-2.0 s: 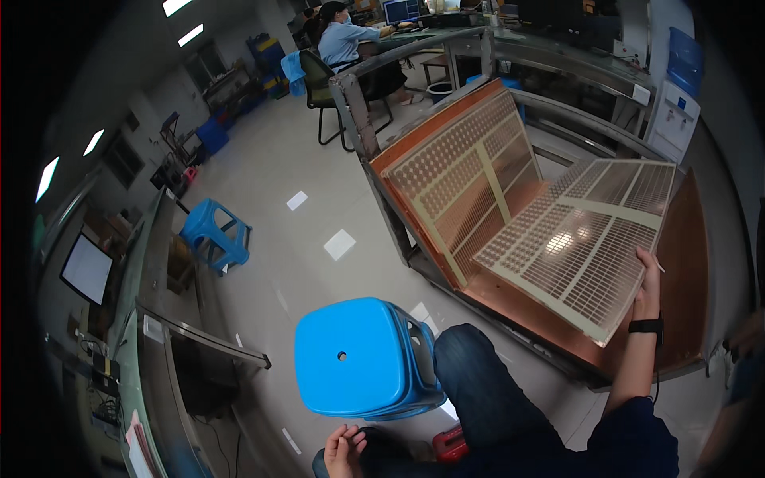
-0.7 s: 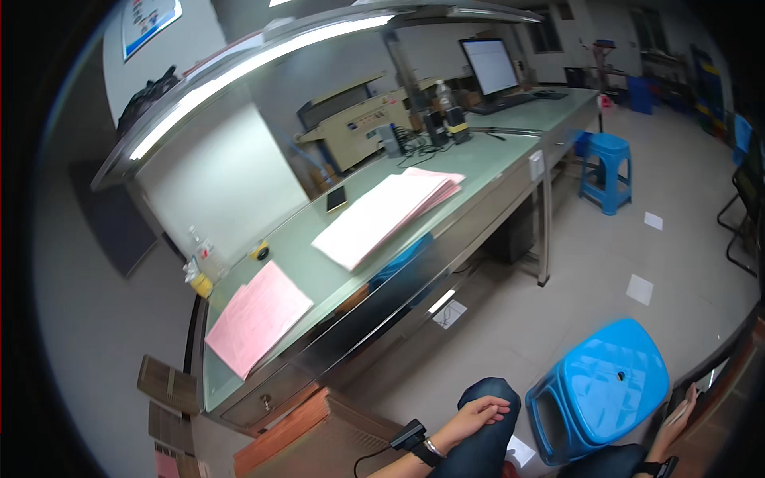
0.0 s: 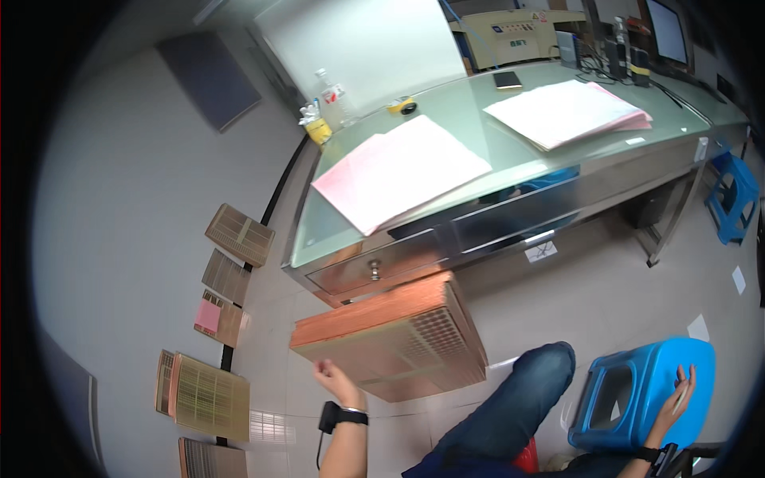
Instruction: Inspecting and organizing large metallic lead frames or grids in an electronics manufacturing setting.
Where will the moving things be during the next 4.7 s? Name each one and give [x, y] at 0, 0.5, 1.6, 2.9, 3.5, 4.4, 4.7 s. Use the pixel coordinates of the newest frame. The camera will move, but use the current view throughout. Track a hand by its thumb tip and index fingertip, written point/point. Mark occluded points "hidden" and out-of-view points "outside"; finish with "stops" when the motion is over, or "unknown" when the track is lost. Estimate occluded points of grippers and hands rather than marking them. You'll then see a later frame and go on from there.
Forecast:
stack of copper patterned panels: [394, 353] [394, 353] [390, 364] [495, 346] [519, 379] [548, 355] [582, 367]
white pen-like tool: hidden [664, 381] [618, 373] [466, 343] [552, 329] [612, 312] [703, 366]
left hand: [329, 359]/[322, 360] [293, 339]/[302, 339] [284, 374]/[299, 362] [416, 369]/[408, 367] [428, 392]/[429, 396] [479, 362]/[480, 373] [483, 354]/[488, 365]
right hand: [686, 381]/[691, 367] [666, 361]/[668, 346] [614, 361]/[613, 345] [451, 344]/[453, 340] [550, 326]/[539, 325] [624, 312]/[598, 310] [711, 383]/[692, 371]

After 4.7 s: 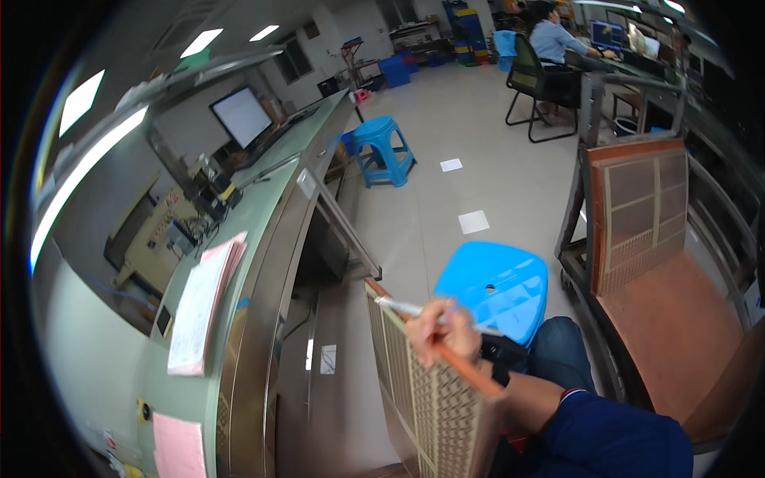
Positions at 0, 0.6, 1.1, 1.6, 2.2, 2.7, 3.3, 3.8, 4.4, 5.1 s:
stack of copper patterned panels: [424, 394] [518, 315] [497, 325] [503, 324] [493, 332] [490, 340] [490, 344] [493, 342] [496, 334] [487, 331]
white pen-like tool: [430, 315] [618, 248] [601, 275] [634, 296] [623, 288] [630, 283] [625, 285] [624, 288] [618, 290] [617, 295]
left hand: [385, 476]/[401, 471] [383, 433]/[401, 435] [376, 427]/[387, 429] [376, 414]/[389, 414] [377, 437]/[388, 435] outside outside [385, 470]/[394, 469] [377, 412]/[388, 410] [373, 403]/[383, 411]
right hand: [455, 302]/[429, 330] [627, 257]/[624, 258] [609, 277]/[603, 273] [633, 289]/[626, 284] [616, 282]/[611, 279] [621, 277]/[617, 272] [618, 278]/[614, 272] [617, 280]/[613, 275] [613, 281]/[609, 277] [612, 283]/[610, 282]

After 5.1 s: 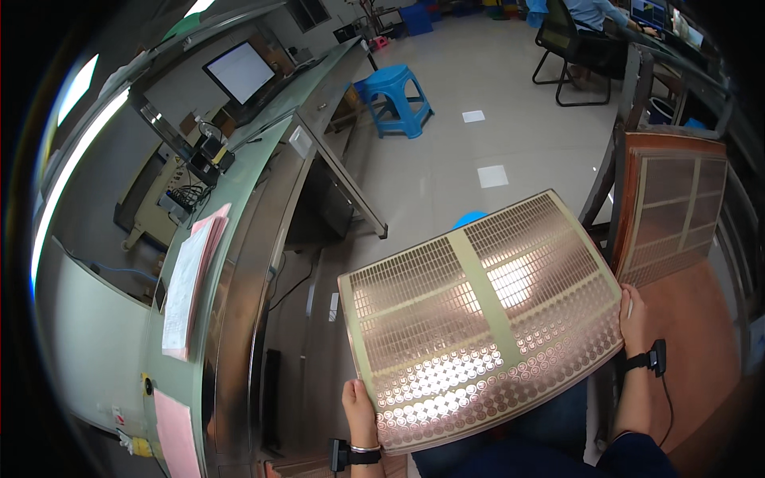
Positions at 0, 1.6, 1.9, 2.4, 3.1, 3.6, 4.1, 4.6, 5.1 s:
stack of copper patterned panels: [484, 320] [465, 329] hidden hidden hidden hidden [414, 443] stops
copper patterned panel: hidden hidden [461, 314] [479, 312] [518, 290] [530, 292] [492, 199] [508, 262] [534, 349]
white pen-like tool: [630, 304] [611, 300] [618, 296] [663, 286] [673, 288] [665, 261] [709, 241] [702, 240] [711, 203]
left hand: [358, 379]/[368, 387] [362, 363]/[368, 358] [338, 371]/[346, 363] [334, 375]/[347, 371] [328, 367]/[339, 360] [324, 355]/[328, 346] [275, 339]/[278, 331] [309, 332]/[316, 325] [299, 333]/[290, 317]
right hand: [627, 290]/[625, 286] [609, 288]/[610, 272] [614, 283]/[614, 268] [648, 271]/[638, 268] [656, 281]/[649, 269] [652, 248]/[641, 241] [701, 210]/[695, 189] [693, 214]/[683, 200] [715, 251]/[711, 218]

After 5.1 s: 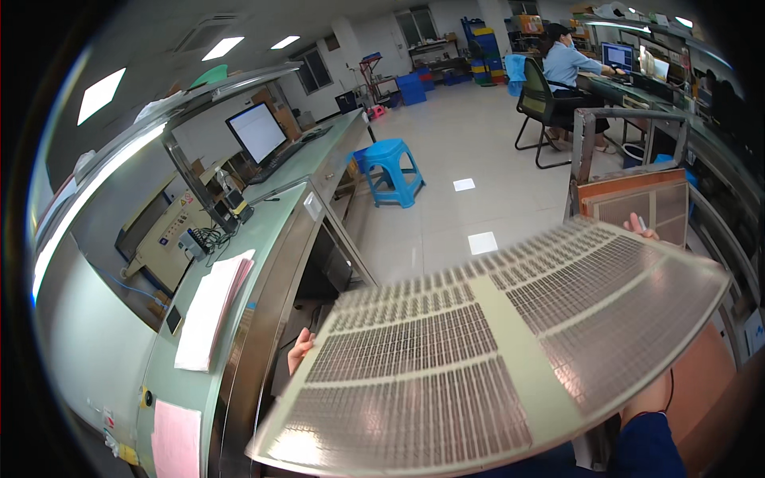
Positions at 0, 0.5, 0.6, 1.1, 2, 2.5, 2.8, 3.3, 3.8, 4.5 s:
copper patterned panel: [496, 353] [478, 348] [473, 344] [454, 253] [480, 293] [473, 265] [475, 344] [473, 375] [465, 373] [466, 370]
white pen-like tool: [642, 223] [642, 288] [631, 296] [596, 327] [616, 305] [637, 327] [647, 338] [642, 331] [610, 344] [591, 349]
left hand: [313, 358]/[306, 345] [302, 340]/[308, 326] [309, 351]/[318, 337] [450, 379]/[441, 356] [343, 386]/[371, 363] [386, 390]/[386, 376] [349, 405]/[354, 404] [349, 418]/[352, 415] [353, 416]/[360, 420] [348, 415]/[359, 421]
right hand: [654, 260]/[643, 235] [628, 274]/[609, 269] [611, 283]/[594, 276] [583, 311]/[578, 290] [589, 288]/[576, 273] [625, 294]/[613, 280] [639, 323]/[631, 314] [635, 320]/[631, 310] [603, 337]/[600, 326] [586, 349]/[583, 334]

